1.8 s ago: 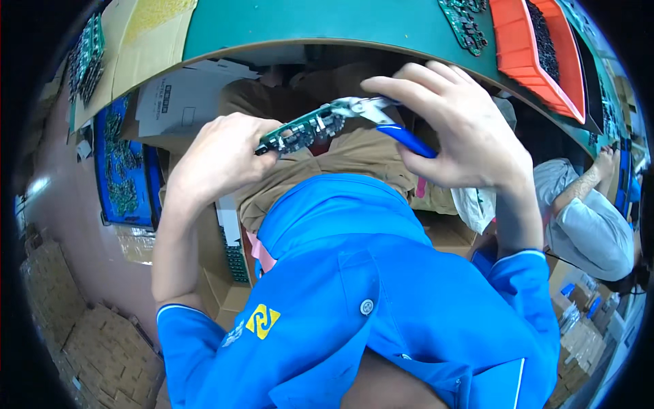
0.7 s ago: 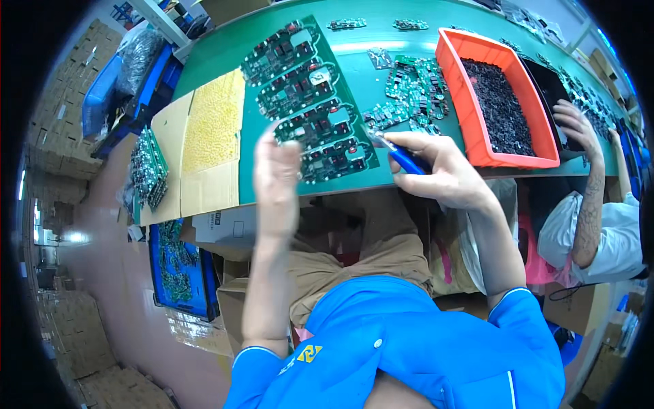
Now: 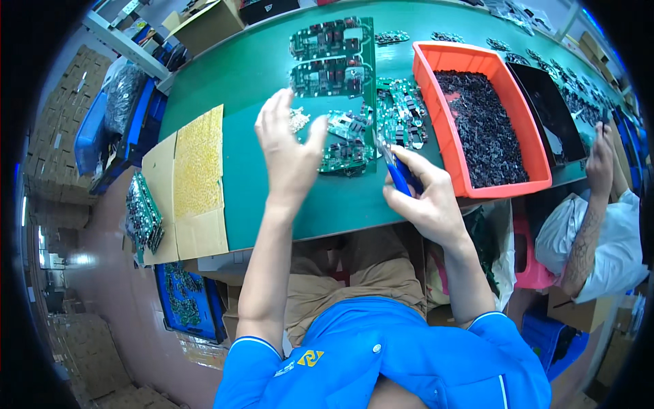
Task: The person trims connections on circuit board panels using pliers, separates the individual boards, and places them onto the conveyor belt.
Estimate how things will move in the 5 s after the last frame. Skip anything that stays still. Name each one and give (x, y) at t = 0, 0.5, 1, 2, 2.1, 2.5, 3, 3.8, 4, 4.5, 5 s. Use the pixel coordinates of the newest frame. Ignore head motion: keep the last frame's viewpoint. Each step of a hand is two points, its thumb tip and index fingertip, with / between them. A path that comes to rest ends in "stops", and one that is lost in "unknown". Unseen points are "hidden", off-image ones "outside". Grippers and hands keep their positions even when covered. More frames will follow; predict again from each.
blue-handled cutting pliers: (394, 167) (377, 168) (356, 168) (377, 209) (377, 209) (378, 209) (384, 209) (378, 201) (385, 205) (391, 199) (395, 214)
green circuit board panel: (335, 90) (297, 134) (287, 166) hidden hidden hidden hidden hidden hidden hidden hidden
small green circuit board: hidden hidden hidden (270, 77) (265, 78) (239, 79) (231, 75) stops
small green circuit board: hidden hidden hidden (347, 129) (347, 129) (347, 129) (347, 129) (350, 132) (357, 133) (186, 97) (195, 101)
thin green panel edge strip: hidden hidden hidden (360, 208) (360, 207) (360, 208) (366, 208) (352, 211) (362, 211) (372, 205) (370, 223)
left hand: (323, 118)/(289, 91) (272, 116)/(284, 122) (275, 165)/(266, 157) (283, 73)/(285, 55) (278, 71)/(279, 56) (252, 69)/(251, 53) (231, 87)/(220, 84) (341, 142)/(358, 119) (343, 138)/(356, 125) (182, 89)/(186, 99) (200, 104)/(197, 97)
right hand: (389, 191)/(389, 153) (368, 198)/(357, 158) (359, 185)/(356, 144) (361, 236)/(355, 185) (362, 237)/(354, 186) (362, 236)/(352, 191) (365, 234)/(358, 191) (360, 226)/(355, 181) (365, 226)/(361, 185) (371, 219)/(367, 183) (372, 228)/(369, 194)

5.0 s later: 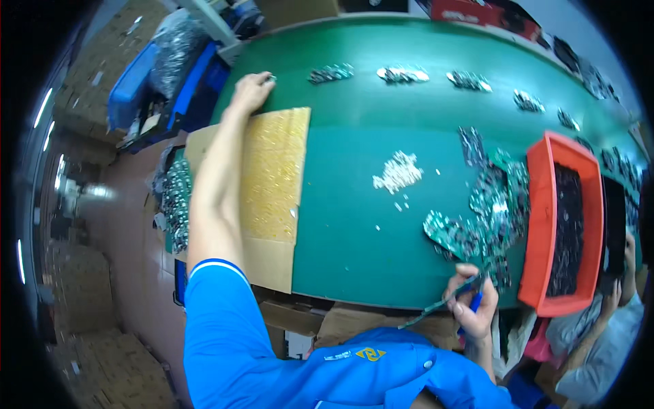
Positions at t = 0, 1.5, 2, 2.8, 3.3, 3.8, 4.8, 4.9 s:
blue-handled cutting pliers: (475, 298) (461, 339) (423, 325) (423, 353) (399, 351) (398, 352) (385, 343) (375, 325)
green circuit board panel: hidden (188, 194) (319, 317) (320, 332) (321, 334) (316, 335) (303, 325) (299, 326)
small green circuit board: (268, 79) (384, 76) stops
left hand: (271, 83)/(269, 74) (187, 177)/(145, 169) (272, 340)/(311, 240) (343, 352)/(337, 332) (353, 353)/(348, 332) (356, 355)/(349, 334) (340, 345)/(335, 322) (335, 345)/(327, 322)
right hand: (451, 304)/(457, 268) (456, 348)/(465, 327) (410, 340)/(398, 301) (415, 378)/(416, 339) (415, 364)/(395, 334) (416, 364)/(399, 336) (401, 355)/(375, 330) (395, 342)/(365, 309)

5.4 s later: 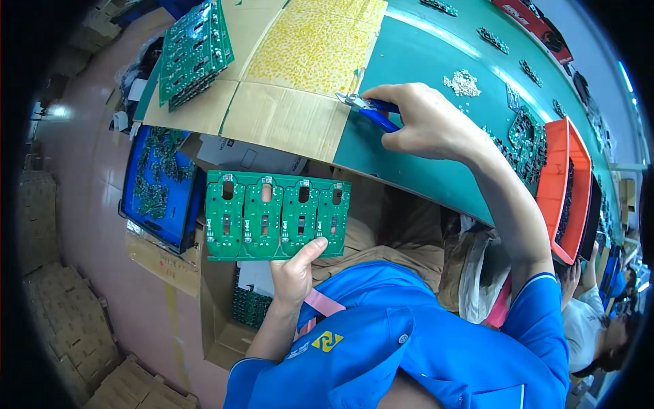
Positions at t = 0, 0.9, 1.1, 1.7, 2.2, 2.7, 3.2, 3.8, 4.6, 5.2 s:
blue-handled cutting pliers: (372, 109) (397, 137) (400, 215) (379, 239) (382, 235) (378, 234) (392, 130) (379, 105) (395, 131) (343, 207)
green circuit board panel: (277, 217) (283, 208) (287, 206) (310, 214) (311, 211) (308, 209) (304, 209) (304, 224) (274, 197) (286, 193)
left hand: (321, 242)/(308, 211) (324, 237)/(307, 198) (325, 235)/(319, 199) (355, 245)/(346, 213) (358, 245)/(341, 203) (355, 243)/(337, 202) (350, 242)/(309, 193) (350, 248)/(325, 212) (319, 228)/(295, 183) (345, 225)/(315, 181)
right hand: (394, 135)/(372, 101) (405, 177)/(393, 130) (417, 248)/(402, 198) (400, 255)/(389, 215) (399, 251)/(390, 217) (395, 250)/(389, 219) (409, 154)/(394, 116) (397, 122)/(385, 94) (413, 157)/(399, 117) (370, 227)/(348, 181)

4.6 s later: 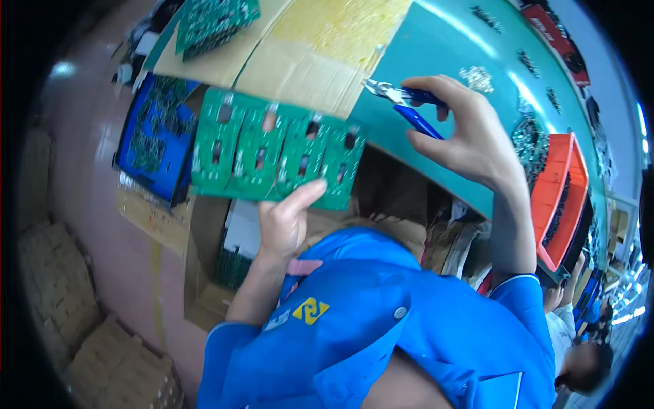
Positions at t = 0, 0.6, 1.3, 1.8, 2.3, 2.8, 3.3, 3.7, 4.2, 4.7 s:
blue-handled cutting pliers: (406, 103) (347, 166) (344, 165) (329, 177) (337, 163) (334, 170) (355, 67) (345, 42) (342, 45) (342, 48)
green circuit board panel: (278, 150) (291, 147) (289, 146) (286, 145) (286, 147) (280, 146) (284, 159) (274, 157) stops
left hand: (318, 186)/(301, 140) (344, 185)/(321, 140) (342, 186)/(328, 147) (337, 189)/(324, 148) (338, 189)/(318, 140) (335, 184)/(319, 140) (309, 192)/(286, 138) (294, 186)/(276, 139) stops
right hand: (420, 130)/(411, 92) (370, 188)/(356, 141) (372, 183)/(350, 140) (358, 196)/(339, 155) (360, 185)/(347, 141) (362, 191)/(344, 149) (372, 92)/(360, 56) (360, 54)/(355, 37) (355, 54)/(352, 42) (363, 62)/(358, 43)

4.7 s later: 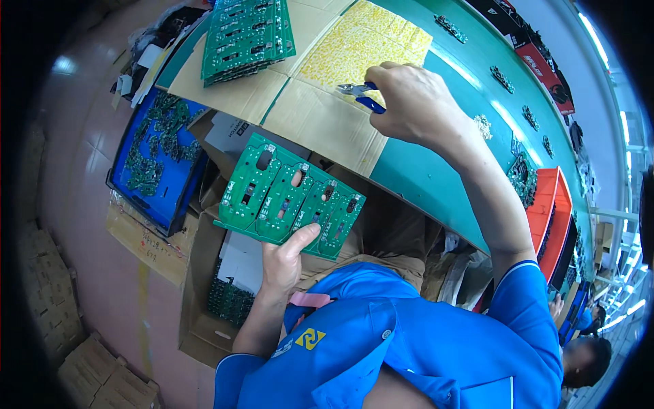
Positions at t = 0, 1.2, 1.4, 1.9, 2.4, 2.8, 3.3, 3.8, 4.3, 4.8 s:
blue-handled cutting pliers: (365, 95) (344, 209) (342, 209) (340, 208) (340, 200) (338, 199) (338, 205) (366, 151) (371, 101) (361, 102)
green circuit board panel: (291, 198) (319, 206) (319, 205) (317, 205) (315, 201) (317, 200) (313, 201) (311, 207) stops
left hand: (314, 229)/(293, 179) (344, 235)/(341, 212) (342, 235)/(341, 216) (342, 231)/(340, 211) (340, 229)/(336, 205) (341, 227)/(339, 205) (341, 228)/(337, 205) (330, 231)/(327, 206) stops
right hand: (385, 112)/(380, 91) (359, 236)/(352, 189) (360, 235)/(352, 190) (358, 227)/(347, 193) (356, 226)/(348, 182) (359, 223)/(348, 183) (358, 224)/(345, 187) (378, 177)/(372, 145) (383, 116)/(381, 99) (382, 116)/(380, 100)

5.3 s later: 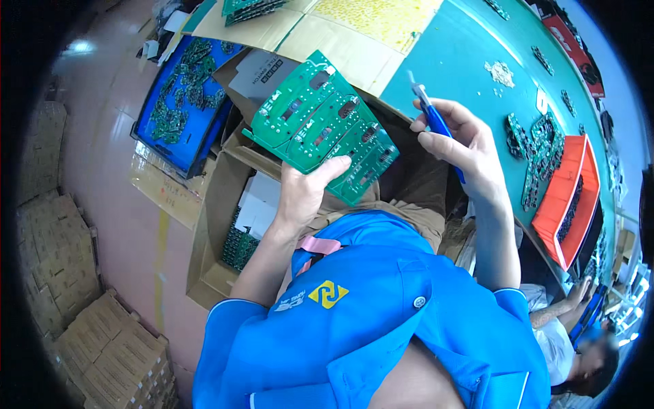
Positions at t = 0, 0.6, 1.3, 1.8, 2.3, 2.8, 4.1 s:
blue-handled cutting pliers: (434, 121) (430, 157) (448, 153) (443, 158) (433, 194) (420, 193) (440, 205)
green circuit board panel: (322, 128) (371, 172) (341, 179) (383, 194) (366, 192) (360, 193) (369, 202)
left hand: (343, 160)/(343, 132) (359, 172)/(380, 150) (310, 161)/(324, 138) (317, 141)/(331, 120) (307, 172)/(325, 161) (315, 179)/(335, 168) (324, 169)/(348, 162)
right hand: (425, 135)/(418, 108) (417, 178)/(397, 152) (451, 154)/(428, 137) (432, 165)/(430, 161) (431, 173)/(422, 176) (431, 168)/(402, 183) (439, 188)/(412, 188)

